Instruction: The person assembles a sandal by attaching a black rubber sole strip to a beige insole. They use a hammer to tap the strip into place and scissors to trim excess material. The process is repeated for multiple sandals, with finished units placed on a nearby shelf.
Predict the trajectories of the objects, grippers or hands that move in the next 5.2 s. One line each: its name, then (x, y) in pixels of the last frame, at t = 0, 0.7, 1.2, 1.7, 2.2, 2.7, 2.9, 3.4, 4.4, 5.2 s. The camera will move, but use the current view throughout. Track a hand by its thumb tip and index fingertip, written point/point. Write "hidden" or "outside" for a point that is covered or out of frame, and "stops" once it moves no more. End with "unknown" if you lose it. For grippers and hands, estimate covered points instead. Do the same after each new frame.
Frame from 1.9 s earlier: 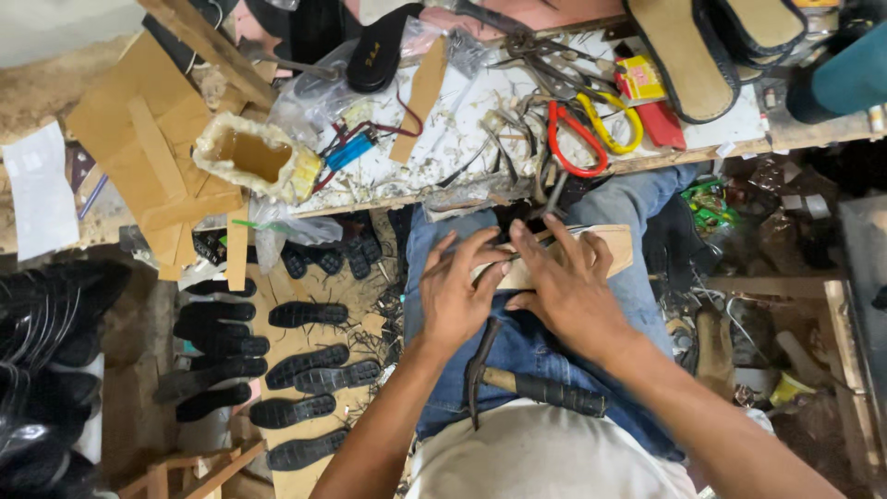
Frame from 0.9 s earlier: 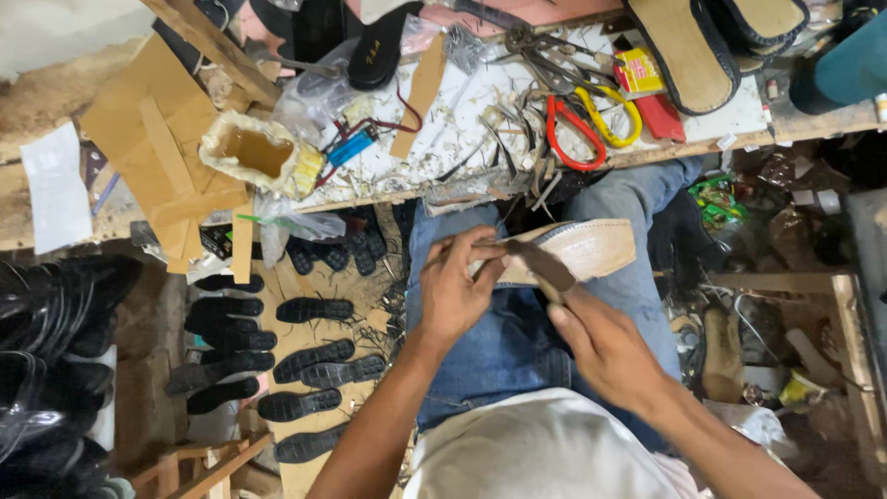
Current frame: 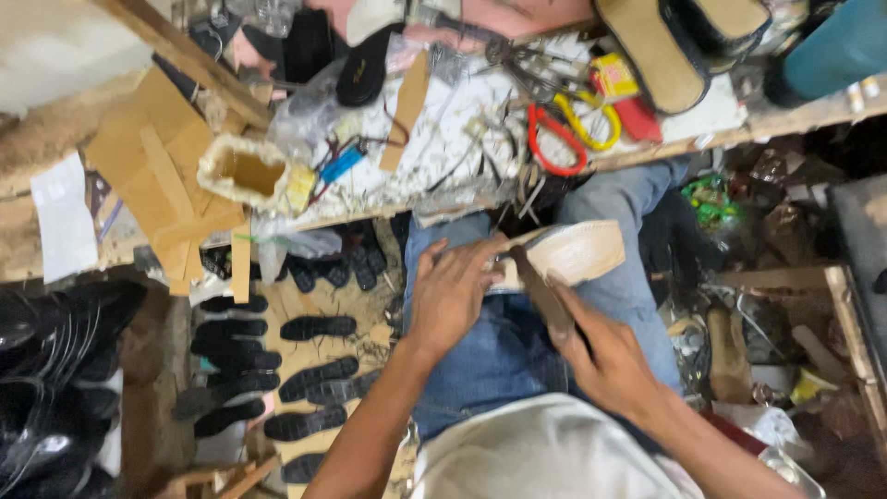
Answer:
hammer with black-wrapped handle: (561, 316) (526, 382) stops
wooden shoe last with attached insole: (552, 256) (494, 242) (462, 244) (469, 321) (471, 324) (488, 322) (482, 324) (483, 321) (551, 247) (529, 266)
left hand: (493, 274)/(494, 238) (481, 237)/(493, 197) (397, 212)/(480, 192) (406, 265)/(473, 251) (417, 270)/(484, 266) (459, 276)/(501, 271) (455, 276)/(501, 274) (454, 274)/(499, 268) (566, 285)/(574, 216) (590, 298)/(585, 224)
right hand: (559, 333)/(554, 296) (543, 369)/(555, 302) (526, 368)/(524, 274) (524, 249)/(513, 225) (436, 126)/(436, 119) (456, 125)/(409, 104) (445, 120)/(407, 116) (397, 125)/(392, 115) (661, 116)/(653, 104) (599, 264)/(605, 255)

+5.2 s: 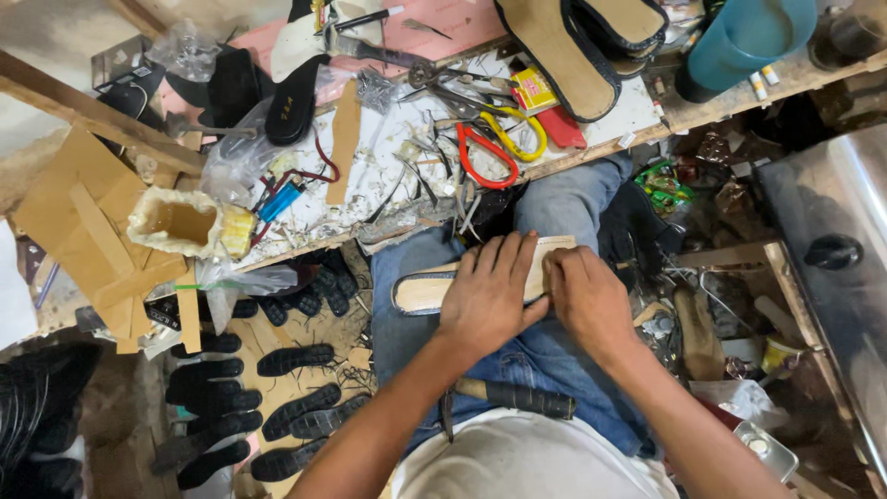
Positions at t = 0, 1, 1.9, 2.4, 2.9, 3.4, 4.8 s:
hammer with black-wrapped handle: (496, 394) (668, 322) (528, 403) (451, 388) stops
wooden shoe last with attached insole: (482, 277) (488, 271) (466, 252) (357, 238) (418, 269) (416, 343) (414, 322)
red and yellow scissors: (488, 134) (488, 134) (488, 134) (488, 134) (488, 134) (486, 134) (473, 289)
left hand: (544, 302)/(528, 231) (548, 295)/(530, 226) (500, 275)/(465, 201) (281, 204)/(335, 160) (341, 223)/(400, 201) (383, 292)/(384, 268) (365, 263)/(375, 234)
right hand: (549, 268)/(554, 258) (647, 351)/(655, 289) (550, 415)/(530, 372) (475, 370)/(457, 298) (477, 400)/(478, 286) (518, 170)/(532, 146) (495, 349)/(484, 283)

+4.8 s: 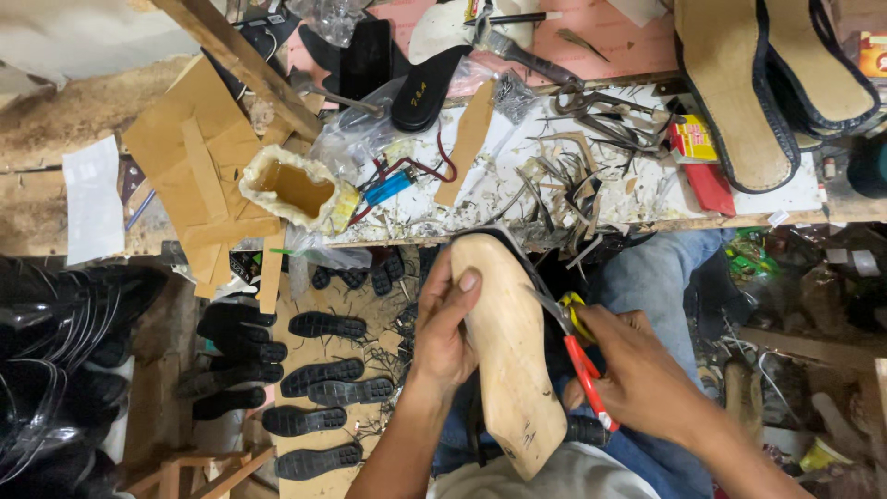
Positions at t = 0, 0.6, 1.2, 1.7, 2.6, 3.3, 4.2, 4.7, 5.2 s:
wooden shoe last with attached insole: (507, 349) (517, 360) (501, 368) (473, 376) (465, 238) (396, 251) (402, 257) (419, 254) (484, 260)
red and yellow scissors: (571, 330) (578, 336) (588, 334) (612, 347) (608, 295) (560, 339) (562, 327) (566, 318) (599, 159)
left hand: (473, 278)/(483, 247) (497, 300)/(504, 266) (514, 331)/(521, 282) (523, 355)/(532, 318) (524, 314)/(496, 251) (475, 308)/(467, 269) (483, 335)/(485, 313) (496, 330)/(494, 299) (519, 348)/(493, 266)
right hand: (571, 392)/(573, 321) (568, 373)/(572, 319) (584, 388)/(587, 312) (619, 397)/(612, 342) (561, 330)/(560, 309) (557, 376)/(557, 319) (570, 356)/(569, 319) (570, 336)/(572, 304) (606, 187)/(633, 140)

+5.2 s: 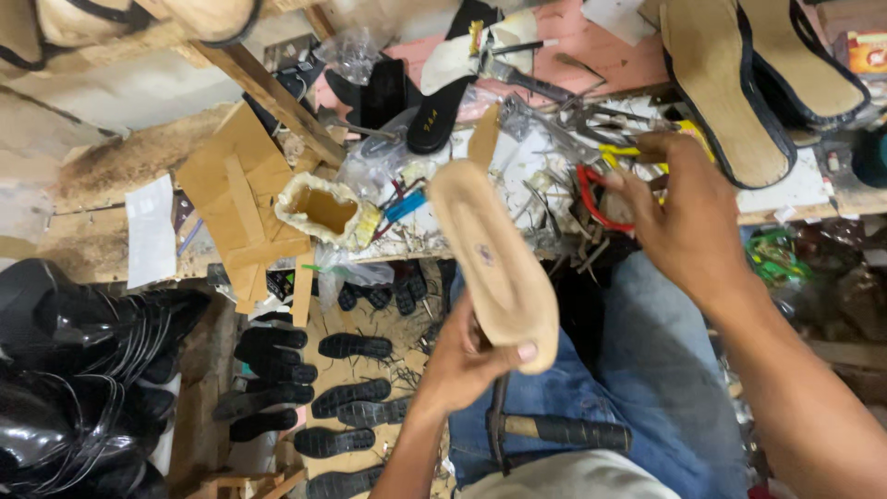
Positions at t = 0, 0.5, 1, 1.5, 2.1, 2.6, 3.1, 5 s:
wooden shoe last with attached insole: (496, 266) (514, 281) (500, 286) (244, 252) outside outside outside outside
left hand: (535, 350)/(507, 275) (432, 290)/(412, 243) (472, 326)/(419, 249) (315, 328)/(259, 303) outside outside outside outside
right hand: (607, 192)/(631, 149) (634, 305)/(612, 267) (558, 356)/(543, 297) (502, 338)/(480, 279) (551, 348)/(540, 313) (677, 227)/(665, 200) outside (602, 240)/(576, 200)

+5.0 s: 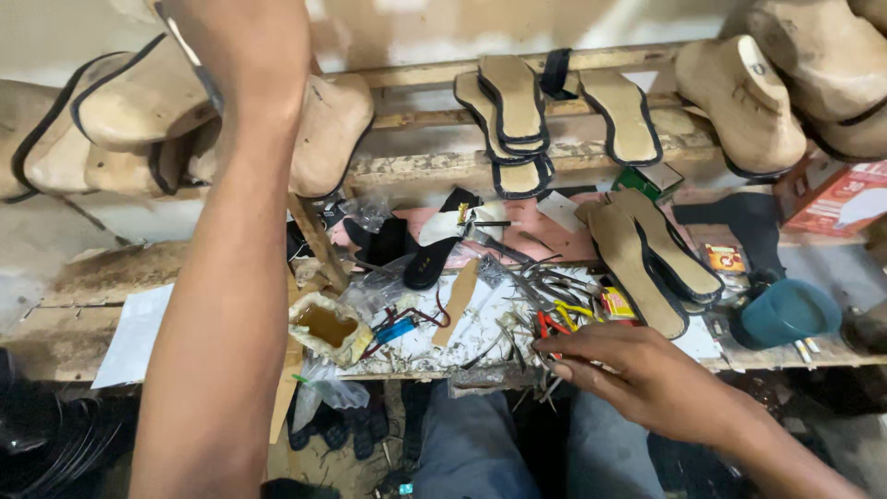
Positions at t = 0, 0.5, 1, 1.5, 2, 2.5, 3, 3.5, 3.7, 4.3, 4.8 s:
bare wooden shoe last: hidden (307, 163) (425, 270) outside outside outside (614, 492) (614, 492) (614, 492) (614, 492) (633, 476)
black and beige insole with gold lettering: hidden hidden hidden hidden hidden hidden hidden hidden hidden (551, 285) (497, 345)
beige insole with black edging: (621, 116) (620, 98) (528, 132) stops
small stack of black-edged insoles: (638, 270) (638, 270) (638, 270) (638, 270) (628, 268) (619, 256) (573, 251) (422, 237) (380, 233) (374, 247) (374, 247)
thick stack of black-edged insoles: (676, 247) (676, 247) (676, 247) (676, 247) (676, 247) (676, 247) (676, 247) (623, 234) (627, 239) (647, 253) (647, 253)
left hand: outside (294, 300)/(242, 215) (445, 399)/(407, 347) (634, 352)/(638, 322) (617, 281)/(590, 238) (634, 270)/(577, 224) (581, 255)/(576, 239) (435, 247)/(406, 203) (408, 241)/(381, 215) (565, 291)/(585, 295) (489, 333)/(535, 346)
right hand: (556, 371)/(537, 339) (638, 158)/(629, 97) (553, 270)/(547, 193) outside/(595, 496) outside/(586, 495) outside (637, 348)/(643, 307) (650, 285)/(658, 247) (653, 286)/(673, 247) (607, 427)/(596, 392) (658, 490)/(637, 450)

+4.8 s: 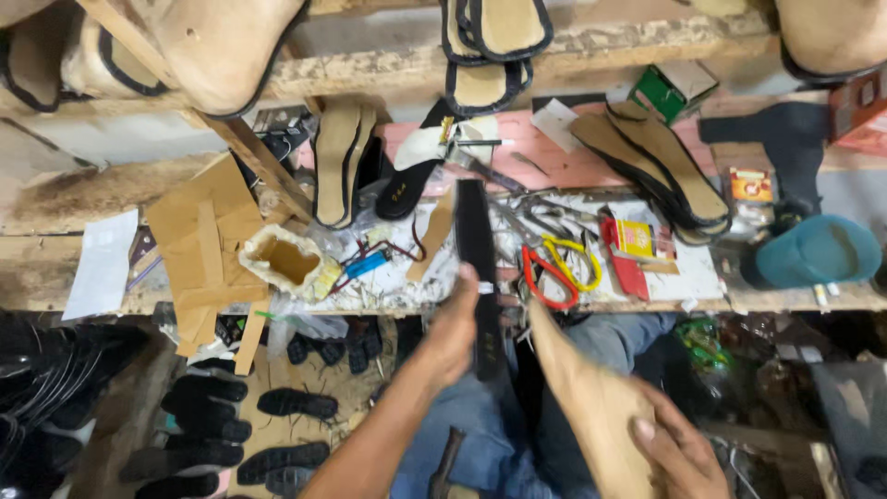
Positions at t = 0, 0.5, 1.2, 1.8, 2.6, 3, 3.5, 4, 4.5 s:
bare wooden shoe last: (610, 416) (545, 389) (516, 408) (516, 410) (519, 400) (514, 398) (502, 385) (508, 390) (511, 396)
black and beige insole with gold lettering: (478, 277) (549, 370) (527, 398) (524, 398) (525, 387) (521, 386) (518, 378) (523, 383) (530, 392)
bunch of trimmed scraps: (501, 279) (501, 279) (523, 292) (574, 271) hidden hidden hidden hidden hidden
left hand: (468, 265)/(521, 278) (534, 405)/(562, 351) (514, 395)/(567, 381) (513, 395)/(565, 381) (513, 410)/(531, 347) (513, 412)/(524, 353) (469, 411)/(454, 343) (468, 402)/(456, 353) (472, 377)/(467, 358)
right hand: (636, 423)/(621, 382) (585, 386)/(590, 357) (534, 339)/(514, 301) (584, 241)/(592, 235) (687, 399)/(671, 379) (558, 410)/(567, 340) (517, 405)/(514, 356) (506, 410)/(498, 361) (524, 258)/(527, 250)

